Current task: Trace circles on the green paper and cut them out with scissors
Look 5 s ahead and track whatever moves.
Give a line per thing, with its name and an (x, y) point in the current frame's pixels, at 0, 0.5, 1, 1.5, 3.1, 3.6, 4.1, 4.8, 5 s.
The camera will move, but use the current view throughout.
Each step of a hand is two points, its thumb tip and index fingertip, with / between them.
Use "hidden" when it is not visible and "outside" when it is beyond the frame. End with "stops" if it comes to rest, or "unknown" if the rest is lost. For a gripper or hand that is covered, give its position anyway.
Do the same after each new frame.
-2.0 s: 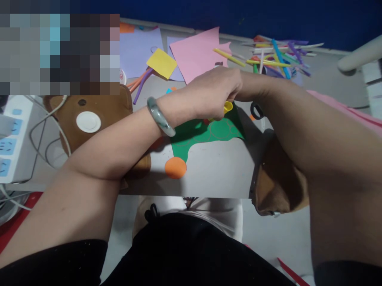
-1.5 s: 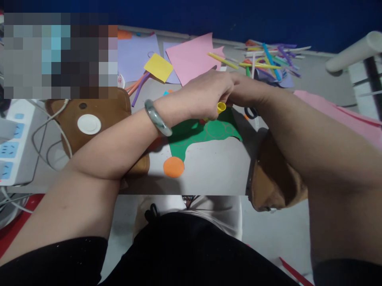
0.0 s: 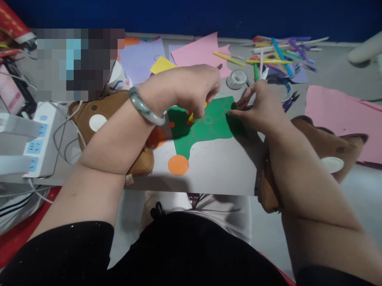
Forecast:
white marker: (261, 79) (262, 77) (262, 76) (260, 76) hidden (222, 147) (207, 141) stops
left hand: (192, 113)/(201, 109) (192, 117)/(201, 113) (193, 120)/(203, 116) (190, 119)/(196, 115) (195, 119)/(196, 117) stops

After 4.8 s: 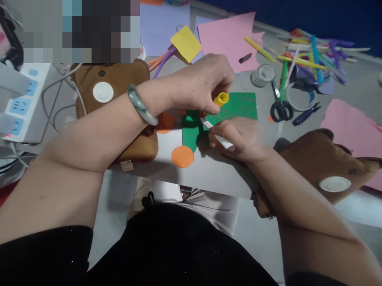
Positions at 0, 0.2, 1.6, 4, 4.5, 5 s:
white marker: (217, 134) (220, 135) (229, 126) hidden hidden hidden
right hand: (213, 136)/(209, 139) (213, 135)/(212, 140) (217, 127)/(218, 126) unknown

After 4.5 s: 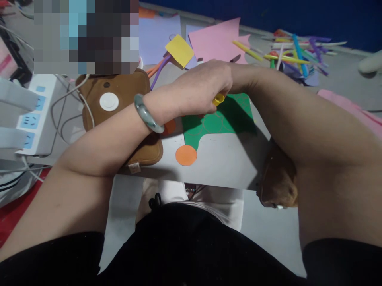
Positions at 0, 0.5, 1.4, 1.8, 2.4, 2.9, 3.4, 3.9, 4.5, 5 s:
green paper with traced circles: (217, 119) (217, 119) (217, 119) (215, 117) (213, 114) (214, 111) (215, 110) (216, 107) (223, 106) (243, 101)
yellow glue stick with red cap: (218, 99) (217, 100) (215, 99) (208, 72) (182, 104) (181, 103) (184, 108) (176, 115) (183, 110) (230, 102)
white marker: hidden hidden (263, 76) (253, 90) (244, 103) (245, 102) (247, 101) (249, 99) (276, 89) (276, 96)
left hand: (207, 103)/(216, 105) (207, 106)/(215, 102) (208, 107)/(211, 105) (210, 61)/(216, 63) (189, 100)/(191, 94) (185, 96)/(187, 91) (190, 100)/(188, 104) (183, 107)/(175, 109) (196, 105)/(181, 102) (242, 115)/(235, 102)

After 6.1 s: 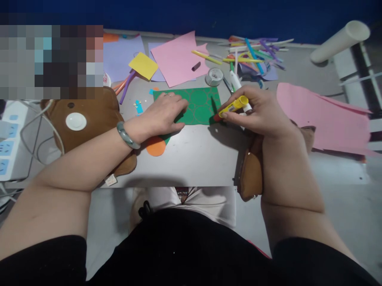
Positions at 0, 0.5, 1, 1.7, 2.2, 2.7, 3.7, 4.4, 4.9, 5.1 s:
yellow glue stick with red cap: (232, 108) (207, 113) (207, 112) (206, 111) (206, 113) (206, 113) (203, 114) (206, 111) (227, 93) (227, 95)
white marker: (238, 89) (216, 97) (216, 97) (215, 98) (214, 99) (214, 100) hidden (217, 96) (247, 82) (246, 83)
left hand: (181, 123)/(184, 116) (182, 122)/(185, 116) (176, 116)/(184, 114) (175, 115)/(182, 113) (173, 112)/(181, 112) (176, 112)/(185, 112) (182, 116)/(211, 111) (182, 117)/(212, 98) (157, 135)/(173, 90) (153, 136)/(172, 96)
right hand: (216, 117)/(225, 109) (197, 120)/(198, 109) (195, 118)/(200, 109) (195, 118)/(200, 110) (196, 121)/(200, 113) (197, 122)/(201, 114) unknown

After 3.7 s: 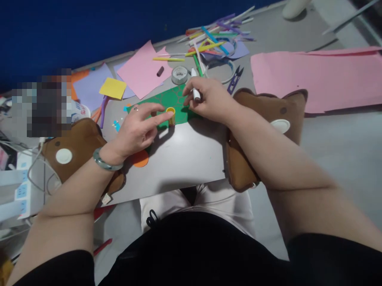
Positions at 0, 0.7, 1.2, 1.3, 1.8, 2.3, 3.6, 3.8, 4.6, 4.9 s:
green paper with traced circles: (164, 106) (164, 106) (165, 113) stops
yellow glue stick with red cap: (171, 118) (174, 113) (189, 91) (189, 92) (188, 96) (197, 84) (205, 72) (203, 74) stops
white marker: hidden (178, 97) (201, 75) (201, 76) (199, 80) (214, 73) (223, 63) (220, 69) stops
left hand: (153, 125)/(177, 112) (153, 126)/(172, 101) (141, 146)/(144, 102) (138, 148)/(146, 108) (128, 127)/(134, 127) (125, 127)/(130, 118) (137, 125)/(134, 108) (134, 130)/(135, 109) (137, 130)/(138, 106) (136, 130)/(136, 105)

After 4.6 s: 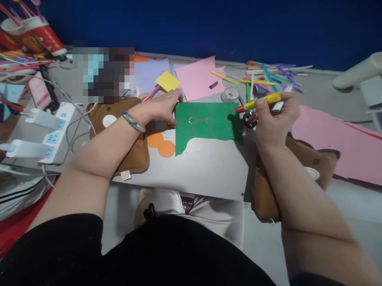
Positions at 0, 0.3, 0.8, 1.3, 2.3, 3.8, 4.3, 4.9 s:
yellow glue stick with red cap: (258, 103) (259, 103) (259, 104) (258, 104) (255, 105) hidden (238, 87) (233, 77)
white marker: (279, 103) (280, 103) (279, 105) (278, 105) (275, 104) hidden (262, 86) (240, 98)
left hand: (172, 125)/(182, 104) (172, 125)/(181, 103) (175, 126)/(183, 102) (177, 125)/(185, 103) (179, 126)/(186, 104) (179, 124)/(186, 104) (182, 123)/(184, 106) (179, 127)/(185, 110)

